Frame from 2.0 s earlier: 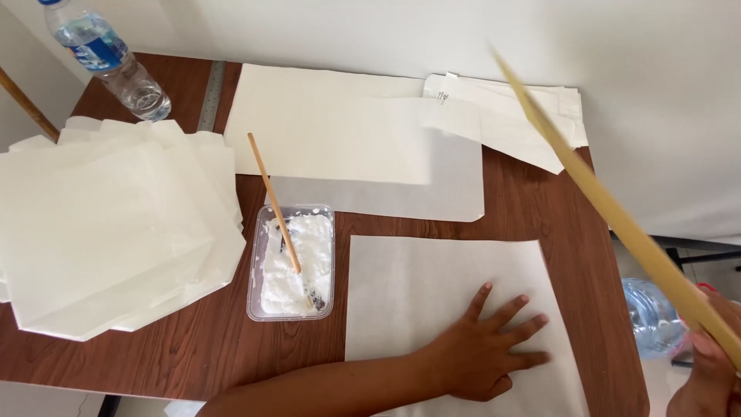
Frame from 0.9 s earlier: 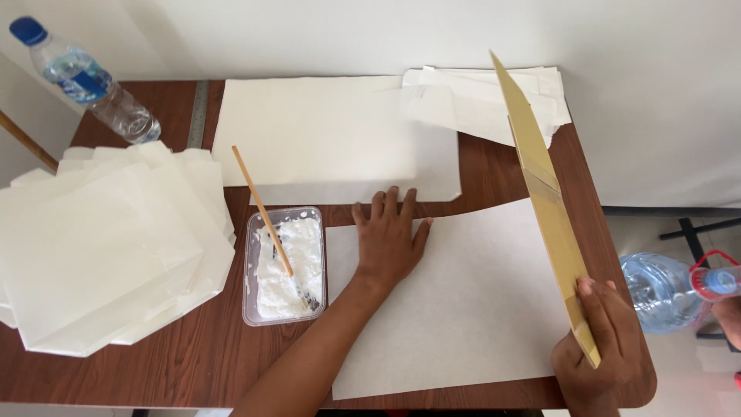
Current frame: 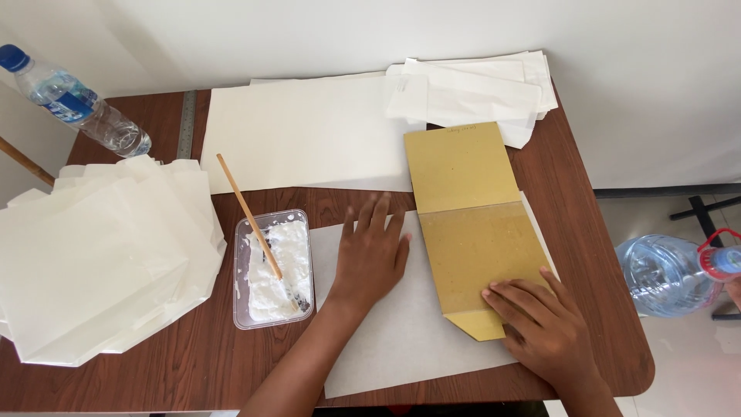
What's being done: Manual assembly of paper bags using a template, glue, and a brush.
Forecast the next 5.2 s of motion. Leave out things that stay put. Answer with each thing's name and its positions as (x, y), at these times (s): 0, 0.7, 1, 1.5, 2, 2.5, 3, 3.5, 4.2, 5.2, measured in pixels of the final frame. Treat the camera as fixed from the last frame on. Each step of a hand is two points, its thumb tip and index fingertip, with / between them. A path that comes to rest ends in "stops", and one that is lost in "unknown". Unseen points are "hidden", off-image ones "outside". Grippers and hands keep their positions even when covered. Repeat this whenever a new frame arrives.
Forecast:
yellow cardboard template: (472, 226) (468, 235) (470, 240) (469, 246) (471, 252) (472, 253) (472, 253) (471, 248) (470, 244) (468, 239)
white paper bag sheet: (423, 303) (436, 333) (426, 331) (415, 327) (406, 328) (406, 328) (406, 328) (414, 323) (415, 313) (422, 299)
translucent white paper sheet: (330, 133) (330, 133) (330, 133) (330, 133) (344, 132) (328, 122) (323, 156) stops
left hand: (404, 234)/(398, 210) (422, 298)/(409, 240) (421, 298)/(395, 233) (407, 292)/(387, 229) (416, 226)/(387, 182) (404, 174)/(362, 153) (403, 307)/(382, 255) (392, 297)/(388, 274) (405, 310)/(392, 262) (405, 310)/(394, 261)
right hand: (518, 308)/(489, 294) (489, 321)/(468, 309) (476, 383)/(474, 307) (493, 369)/(487, 316) (495, 380)/(489, 328) (512, 386)/(505, 338) (503, 368)/(492, 325) (509, 364)/(513, 326) (514, 361)/(499, 327) (504, 346)/(496, 325)

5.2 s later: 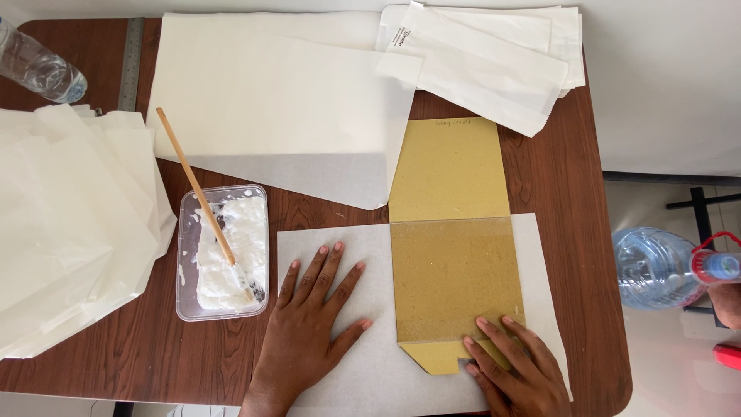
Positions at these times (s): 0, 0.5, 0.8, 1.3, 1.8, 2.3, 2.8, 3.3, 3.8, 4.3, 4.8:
white paper bag sheet: (384, 319) (384, 319) (384, 319) (384, 319) (384, 319) (384, 319) (384, 319) (384, 319) (384, 319) (358, 321) (449, 310)
left hand: (369, 319)/(361, 262) (369, 317)/(361, 263) (369, 318)/(363, 262) (369, 319)/(361, 263) (369, 319)/(362, 264) (370, 321)/(362, 264) (369, 321)/(363, 265) (364, 320)/(360, 265) (309, 387)/(299, 371) (351, 395)/(284, 358) outside/(493, 401)
right hand: (473, 363)/(468, 341) (477, 365)/(472, 340) (477, 364)/(471, 340) (481, 366)/(474, 343) (477, 364)/(473, 343) (479, 363)/(473, 343) (478, 364)/(473, 344) (496, 371)/(481, 328) (501, 354)/(492, 327) (499, 355)/(485, 340) (503, 357)/(500, 334)

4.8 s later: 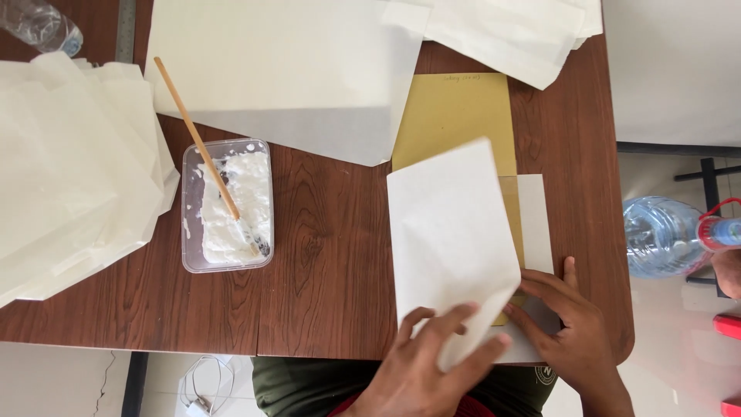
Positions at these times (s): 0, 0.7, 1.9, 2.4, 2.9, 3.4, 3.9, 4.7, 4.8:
white paper bag sheet: (455, 255) (475, 277) (476, 267) (463, 267) (461, 266) (456, 269) (455, 270) (454, 279) (459, 281)
left hand: (469, 371)/(498, 340) (437, 335)/(441, 277) (463, 317)/(499, 250) (450, 318)/(488, 252) (459, 312)/(493, 248) (455, 269)/(490, 238) (453, 269)/(486, 240) (452, 299)/(490, 250) (454, 305)/(491, 252)
right hand: (507, 306)/(505, 284) (546, 292)/(528, 263) (569, 284)/(554, 254) (554, 288)/(536, 262) (552, 288)/(534, 265) (467, 348)/(456, 320) outside/(369, 342) (522, 254)/(508, 222) (525, 253)/(512, 219)

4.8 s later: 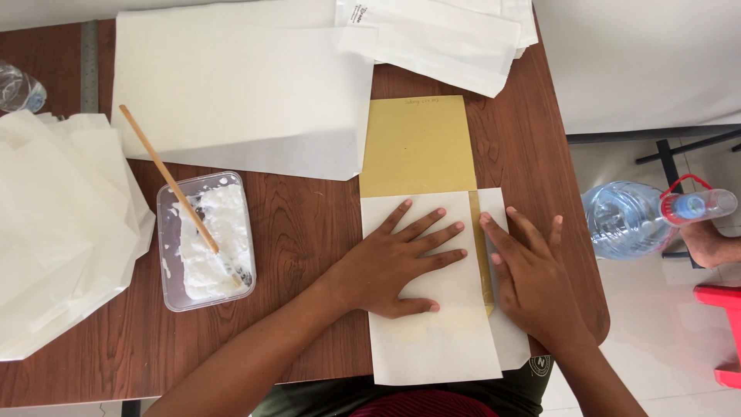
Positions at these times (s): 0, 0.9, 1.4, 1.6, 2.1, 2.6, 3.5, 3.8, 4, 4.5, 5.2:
white paper bag sheet: (440, 286) (426, 267) stops
wooden glue brush: (177, 190) (177, 190) (177, 190) (177, 190) (177, 190) (177, 190) (174, 198) (149, 161) (111, 128) (482, 90) (557, 138)
left hand: (438, 310)/(466, 254) (446, 316)/(462, 241) (439, 309)/(460, 233) (438, 311)/(460, 234) (434, 310)/(456, 237) (431, 290)/(453, 237) (409, 329)/(423, 235) (421, 316)/(426, 227) (428, 316)/(425, 218) (431, 277)/(436, 230) (450, 294)/(436, 200)
right hand: (497, 252)/(481, 221) (501, 285)/(488, 258) (530, 378)/(512, 366) (529, 378)/(513, 365) (402, 415)/(392, 385) outside/(337, 412) (107, 191)/(155, 181) (100, 151)/(125, 157) (56, 152)/(97, 151) (519, 40)/(505, 66) (588, 124)/(556, 136)

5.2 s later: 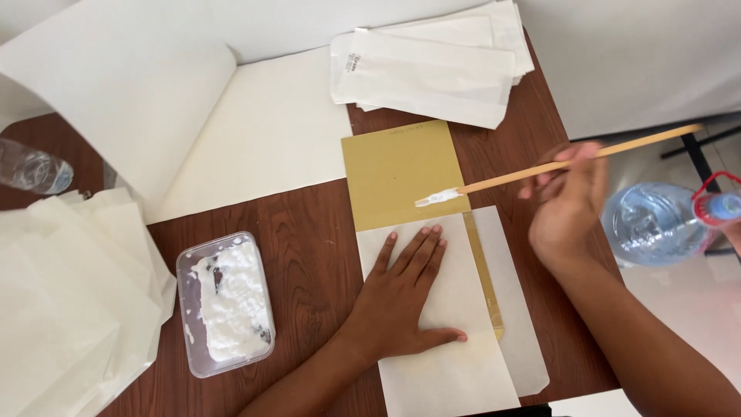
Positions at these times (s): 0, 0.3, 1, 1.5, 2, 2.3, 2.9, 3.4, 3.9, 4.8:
wooden glue brush: (562, 164) (588, 236) (589, 260) (584, 215) (588, 272) (587, 276) (586, 267) (588, 272) (596, 249) (593, 266)
right hand: (591, 153)/(560, 165) (615, 238)/(588, 231) (591, 260)/(562, 258) (561, 217)/(546, 220) (574, 265)/(557, 260) (543, 264)/(530, 254) (545, 262)/(531, 255) (556, 270)/(540, 261) (577, 250)/(559, 264) (549, 260)/(535, 259)

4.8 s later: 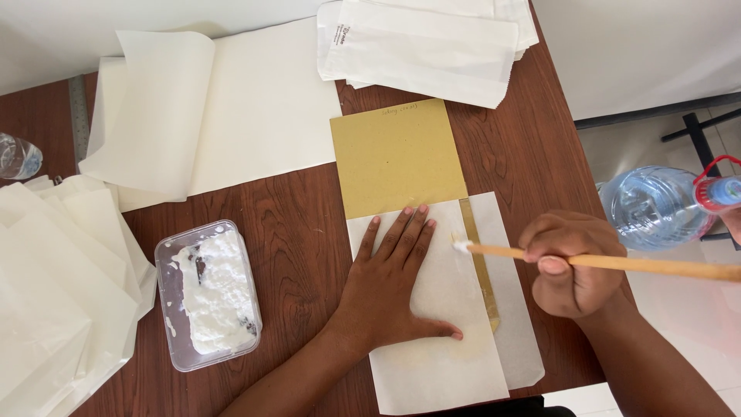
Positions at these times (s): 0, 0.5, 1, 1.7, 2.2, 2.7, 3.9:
wooden glue brush: (596, 261) (596, 242) (594, 264) (571, 257) (456, 245) (303, 229) (254, 167)
left hand: (463, 338)/(431, 220) (462, 338)/(431, 220) (462, 340)/(431, 220) (454, 345)/(425, 223) (446, 328)/(424, 230) (434, 280)/(436, 231) (430, 285)/(434, 230)
right hand: (550, 257)/(535, 253) (561, 237)/(545, 229) (551, 276)/(541, 284) (598, 212)/(590, 221) unknown

